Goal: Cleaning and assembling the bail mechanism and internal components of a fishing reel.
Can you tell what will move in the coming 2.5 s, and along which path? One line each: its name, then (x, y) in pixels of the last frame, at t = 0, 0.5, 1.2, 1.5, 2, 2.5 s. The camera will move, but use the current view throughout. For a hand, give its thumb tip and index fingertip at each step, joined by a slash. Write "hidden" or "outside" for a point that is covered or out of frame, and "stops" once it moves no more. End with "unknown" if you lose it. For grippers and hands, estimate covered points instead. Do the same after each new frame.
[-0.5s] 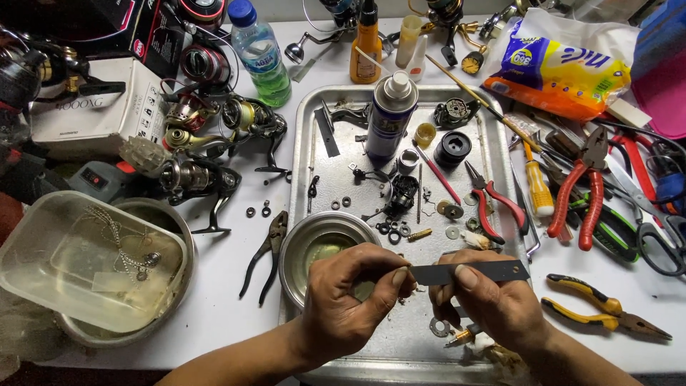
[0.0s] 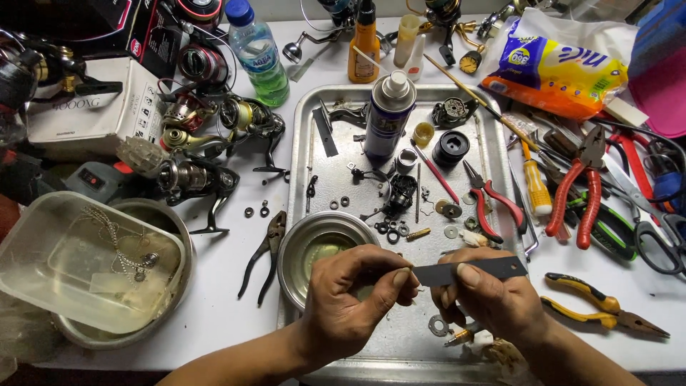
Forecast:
dark utility knife blade: (469, 271) (476, 259) (468, 267) (472, 269) (470, 272) (467, 275)
right hand: (462, 269)/(451, 299) (471, 254)/(458, 285) (460, 265)/(450, 294) (465, 267)/(455, 299) (466, 271)/(456, 302) (461, 274)/(455, 303)

